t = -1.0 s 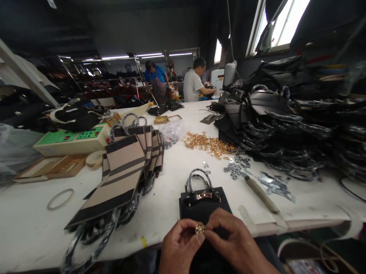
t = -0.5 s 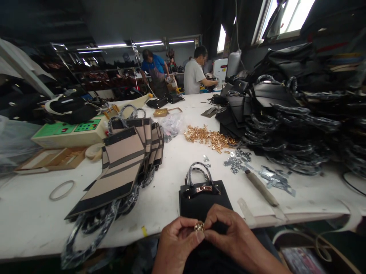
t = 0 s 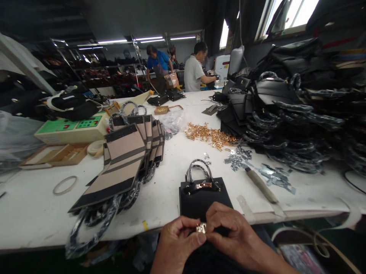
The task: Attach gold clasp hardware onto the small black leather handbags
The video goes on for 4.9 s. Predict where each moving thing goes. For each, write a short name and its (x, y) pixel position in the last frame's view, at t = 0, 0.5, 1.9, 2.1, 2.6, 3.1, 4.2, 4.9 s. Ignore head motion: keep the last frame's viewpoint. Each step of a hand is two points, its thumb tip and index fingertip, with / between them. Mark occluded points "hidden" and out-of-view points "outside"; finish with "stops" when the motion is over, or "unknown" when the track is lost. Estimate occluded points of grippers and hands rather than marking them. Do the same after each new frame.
gold twist clasp: (201, 228) (204, 230) (200, 202) (202, 198) (214, 182) (207, 189) (205, 191) (205, 192)
left hand: (206, 235)/(200, 228) (209, 237)/(202, 228) (189, 199)/(181, 183) (192, 193)/(180, 178) (190, 183)/(185, 178) (184, 183)/(198, 182) (186, 186)/(201, 187) (188, 186)/(202, 188)
right hand: (206, 234)/(207, 239) (210, 232)/(207, 231) (203, 201)/(202, 203) (205, 196)/(203, 197) (216, 186)/(213, 182) (210, 192)/(206, 188) (207, 193)/(202, 191) (208, 193)/(205, 193)

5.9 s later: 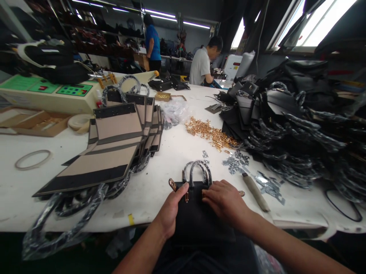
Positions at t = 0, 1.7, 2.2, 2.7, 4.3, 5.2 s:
black leather handbag panel with handle and beige backing: (199, 213) (254, 263) (2, 191) (100, 164) stops
black leather handbag panel with handle: hidden hidden hidden hidden (250, 185) (214, 207)

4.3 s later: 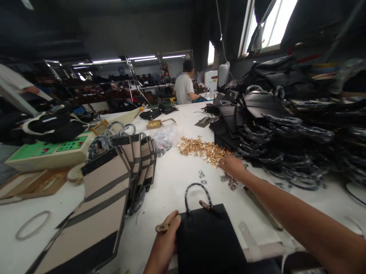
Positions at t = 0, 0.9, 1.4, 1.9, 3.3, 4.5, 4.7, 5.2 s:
black leather handbag panel with handle: (209, 240) outside outside outside outside (188, 272) (191, 269) (201, 258)
small gold strap fitting: hidden (184, 227) (179, 229) (189, 232) (183, 232) (181, 241) stops
left hand: (176, 215)/(178, 213) (178, 233)/(181, 231) (175, 233)/(180, 238) (176, 234)/(181, 240) (178, 236)/(182, 231) (175, 238)/(179, 243) (176, 238)/(180, 242) (172, 235)/(176, 233)
right hand: (219, 164)/(221, 166) (188, 228)/(189, 226) (184, 232)/(182, 229) (190, 239)/(193, 243) (187, 237)/(186, 242) (184, 241)/(180, 247) (184, 240)/(180, 240) (182, 228)/(187, 226)

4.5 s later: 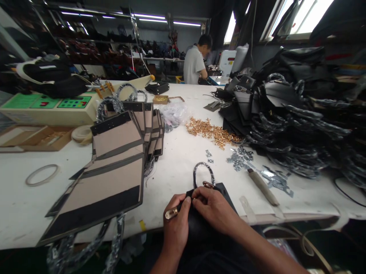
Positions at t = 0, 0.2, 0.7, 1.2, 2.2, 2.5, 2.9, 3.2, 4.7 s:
black leather handbag panel with handle: (203, 219) (205, 218) (211, 212) (214, 200) (216, 206) (214, 209) (215, 213) stops
small gold strap fitting: (192, 199) (191, 198) (190, 198) (194, 192) stops
left hand: (188, 196)/(190, 201) (189, 196)/(190, 200) (186, 193)/(187, 194) (189, 187)/(187, 175) (217, 178)/(215, 173) (218, 188)/(213, 178) (217, 188)/(214, 179) (218, 188)/(215, 180) (220, 186)/(218, 183)
right hand: (195, 200)/(192, 203) (195, 199)/(192, 199) (195, 189)/(199, 188) (222, 145)/(223, 147) (229, 189)/(229, 193) (230, 185)/(230, 187) (233, 191)/(229, 189) (233, 193)/(230, 193) (233, 194)/(229, 188)

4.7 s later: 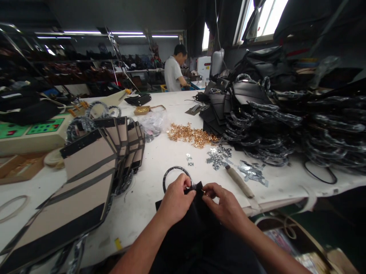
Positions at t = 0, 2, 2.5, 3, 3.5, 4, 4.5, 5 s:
black leather handbag panel with handle: (189, 222) (194, 207) (190, 209) stops
gold twist clasp: hidden hidden (186, 140) (167, 172) (172, 218) (177, 219) (183, 222) (186, 227)
left hand: (191, 192)/(188, 189) (171, 203)/(174, 191) unknown
right hand: (205, 197)/(202, 192) (203, 189)/(210, 195) (186, 141)/(188, 141) (166, 171)/(167, 174) (173, 218)/(168, 217) (182, 223)/(180, 224) (187, 229)/(186, 231) (186, 232)/(194, 238)

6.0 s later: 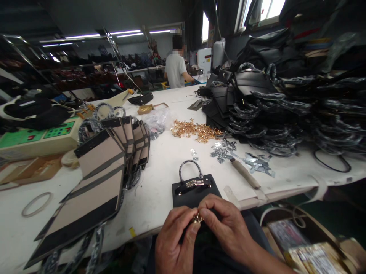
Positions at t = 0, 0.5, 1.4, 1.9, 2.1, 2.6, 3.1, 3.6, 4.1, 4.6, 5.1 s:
black leather handbag panel with handle: (196, 202) (196, 202) (189, 207) (195, 208) (196, 209) stops
small gold strap fitting: (180, 193) (180, 193) (175, 196) (176, 201) (178, 200) stops
gold twist clasp: (197, 218) (190, 209) (187, 191) (193, 189) (192, 188) (190, 191) (190, 190) (190, 189) (191, 190) (191, 192) hidden
left hand: (193, 223)/(198, 214) (187, 215)/(189, 204) unknown
right hand: (201, 210)/(202, 221) (194, 214)/(190, 210) (191, 187)/(190, 189) (195, 189)/(192, 187) (194, 189)/(191, 187) (189, 191)/(187, 189) (193, 192)/(185, 189) (192, 191)/(187, 190) (195, 190)/(190, 192) (193, 193)/(191, 194) (192, 194)/(192, 195)

